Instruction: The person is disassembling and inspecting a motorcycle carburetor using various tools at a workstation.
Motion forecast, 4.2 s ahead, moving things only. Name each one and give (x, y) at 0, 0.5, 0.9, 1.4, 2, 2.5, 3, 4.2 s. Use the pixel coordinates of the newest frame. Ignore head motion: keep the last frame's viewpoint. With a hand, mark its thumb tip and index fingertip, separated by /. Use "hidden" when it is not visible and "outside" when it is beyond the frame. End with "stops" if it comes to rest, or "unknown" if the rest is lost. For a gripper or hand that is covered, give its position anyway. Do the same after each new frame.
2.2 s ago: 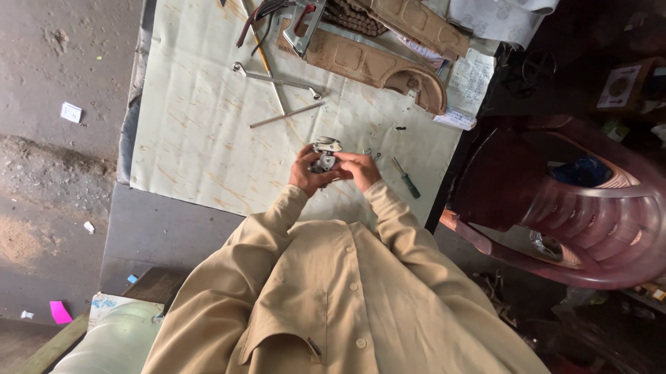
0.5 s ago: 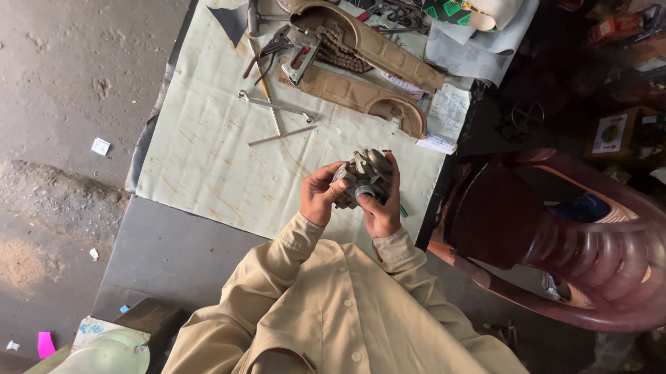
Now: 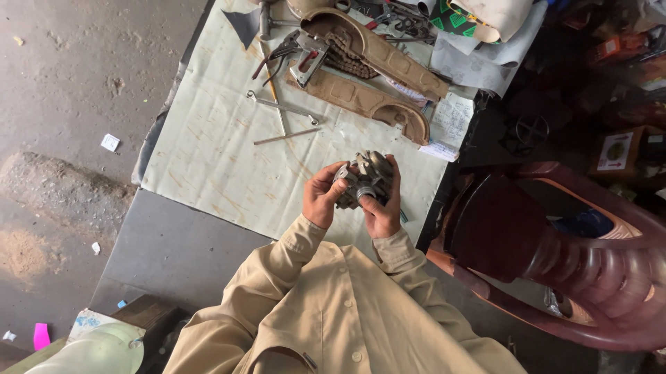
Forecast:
metal carburetor: (366, 180) (363, 179) (362, 177) (359, 175) (357, 173) (336, 159) (323, 140) (356, 168)
small round metal plate: (340, 173) (343, 175) (342, 173) (339, 169) (337, 169) (319, 152) (300, 134) (317, 165)
left hand: (345, 182)/(348, 163) (346, 188)/(351, 163) (342, 185)/(348, 163) (338, 178)/(344, 160) (339, 178)/(346, 161) (312, 152)/(326, 145) (286, 127)/(295, 119) (320, 169)/(322, 158)
right hand: (362, 201)/(387, 156) (370, 198)/(387, 155) (369, 198)/(387, 154) (362, 195)/(385, 153) (361, 195)/(384, 155) (337, 172)/(363, 143) (324, 156)/(350, 123) (360, 188)/(364, 168)

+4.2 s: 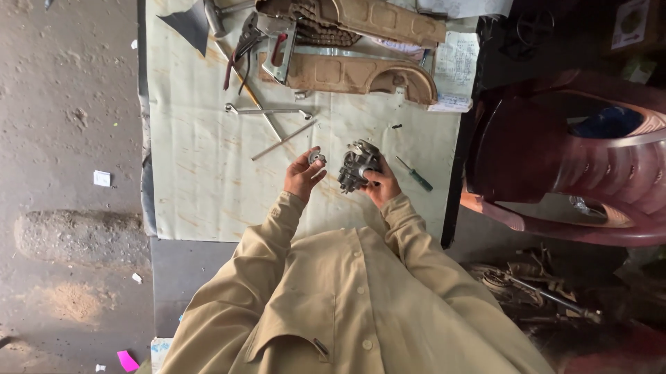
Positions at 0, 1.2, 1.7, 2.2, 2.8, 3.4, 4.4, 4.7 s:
metal carburetor: (360, 166) (327, 140) (331, 136) (331, 136) (331, 136) (333, 144) (328, 167) (331, 173)
small round metal plate: (316, 158) (326, 138) (357, 145) (368, 139) hidden hidden hidden (384, 152)
small open-end wrench: hidden (382, 164) (369, 153) (390, 144) (403, 153) stops
small metal socket: hidden (305, 75) (305, 75) (305, 75) (305, 75) (328, 92) (357, 134) (365, 147)
left hand: (320, 162)/(319, 148) (331, 149)/(326, 133) (368, 152)/(359, 139) (366, 146)/(357, 131) (349, 178)/(341, 170) (344, 180)/(310, 158) (348, 185)/(299, 168) (344, 203)/(296, 167)
right hand: (367, 173)/(366, 148) (343, 147)/(345, 142) (372, 159)/(376, 158) (387, 156)/(392, 157) (342, 120)/(342, 116) (324, 106)/(323, 99) (371, 152)/(369, 141) (373, 171)/(369, 162)

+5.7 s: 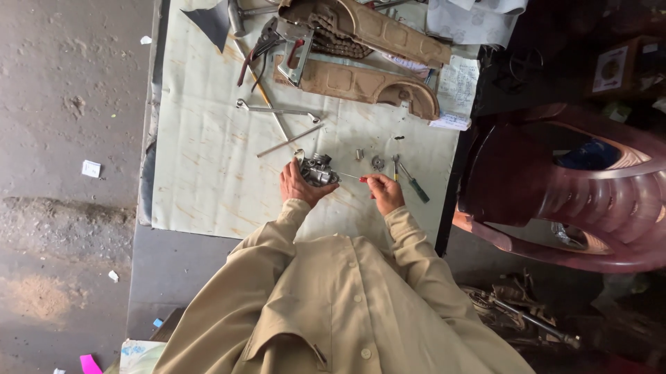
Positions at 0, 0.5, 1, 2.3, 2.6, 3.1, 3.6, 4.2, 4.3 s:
right hand: (368, 179)/(363, 179) (360, 176)/(361, 174) (359, 174)/(357, 178) (354, 173)/(355, 167) (354, 174)/(355, 169) (357, 172)/(357, 168) (359, 169)/(359, 176) (356, 173)/(358, 168) (356, 173)/(359, 168)

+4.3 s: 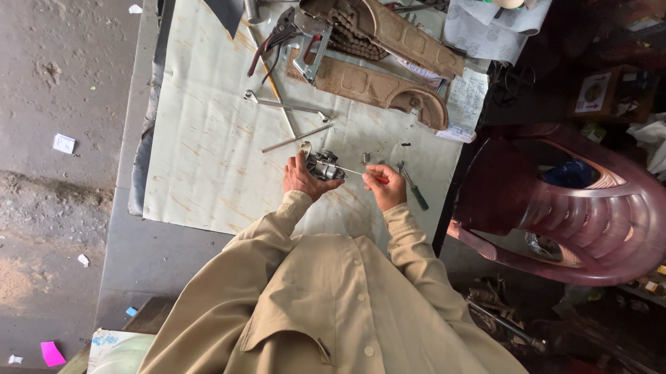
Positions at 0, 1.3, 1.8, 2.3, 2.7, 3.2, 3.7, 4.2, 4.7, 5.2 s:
red-handled screwdriver: (368, 176) (364, 164) (364, 163) (369, 165) (367, 161) (369, 164) stops
right hand: (365, 174)/(367, 168) (364, 163)/(365, 158) (367, 158)/(365, 164) (368, 165)/(369, 157) (367, 161)/(372, 166) (371, 157)/(369, 167) (368, 165)/(371, 160) (367, 163)/(370, 175) (368, 168)/(369, 162) (368, 169)/(372, 164)

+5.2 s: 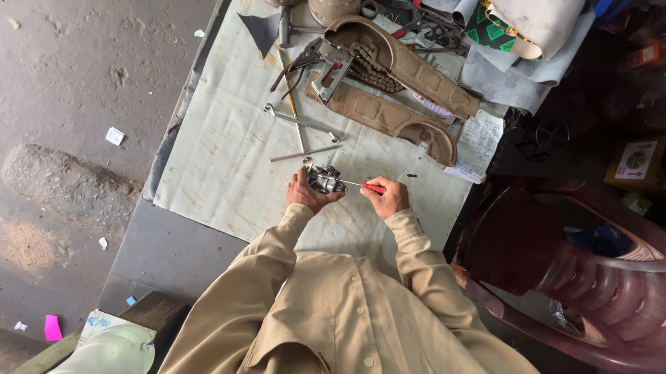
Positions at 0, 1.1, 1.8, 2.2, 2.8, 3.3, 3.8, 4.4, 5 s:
right hand: (362, 189)/(367, 185) (368, 177)/(368, 192) (362, 182)/(366, 193) (359, 184)/(366, 183) (360, 189)/(368, 188) (363, 184)/(368, 191) stops

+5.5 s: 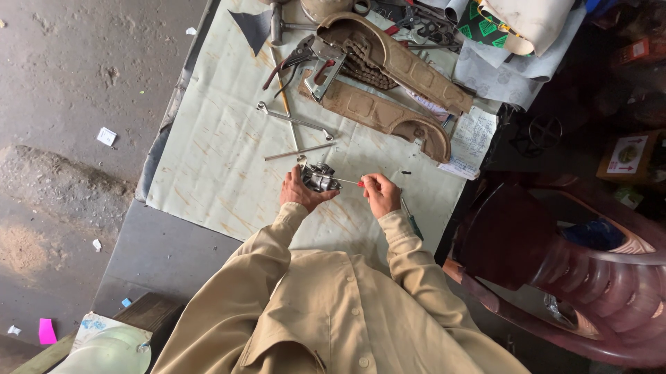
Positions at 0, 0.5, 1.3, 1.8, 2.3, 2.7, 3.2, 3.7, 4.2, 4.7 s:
red-handled screwdriver: (360, 184) (359, 185) (359, 185) (359, 187) (360, 185) (358, 190) (362, 205) (364, 212) stops
left hand: (336, 196)/(296, 165) (336, 195)/(296, 165) (336, 195)/(297, 164) (336, 195)/(298, 165) (337, 196)/(299, 165) (333, 199)/(298, 163) (325, 204)/(295, 161) stops
right hand: (365, 179)/(362, 182) (362, 182)/(361, 181) (362, 179)/(363, 180) (363, 180)/(361, 182) (355, 187)/(362, 179) (355, 192)/(359, 183) (357, 208)/(364, 203) (325, 195)/(332, 186) (328, 194)/(331, 188) (330, 188)/(336, 192)

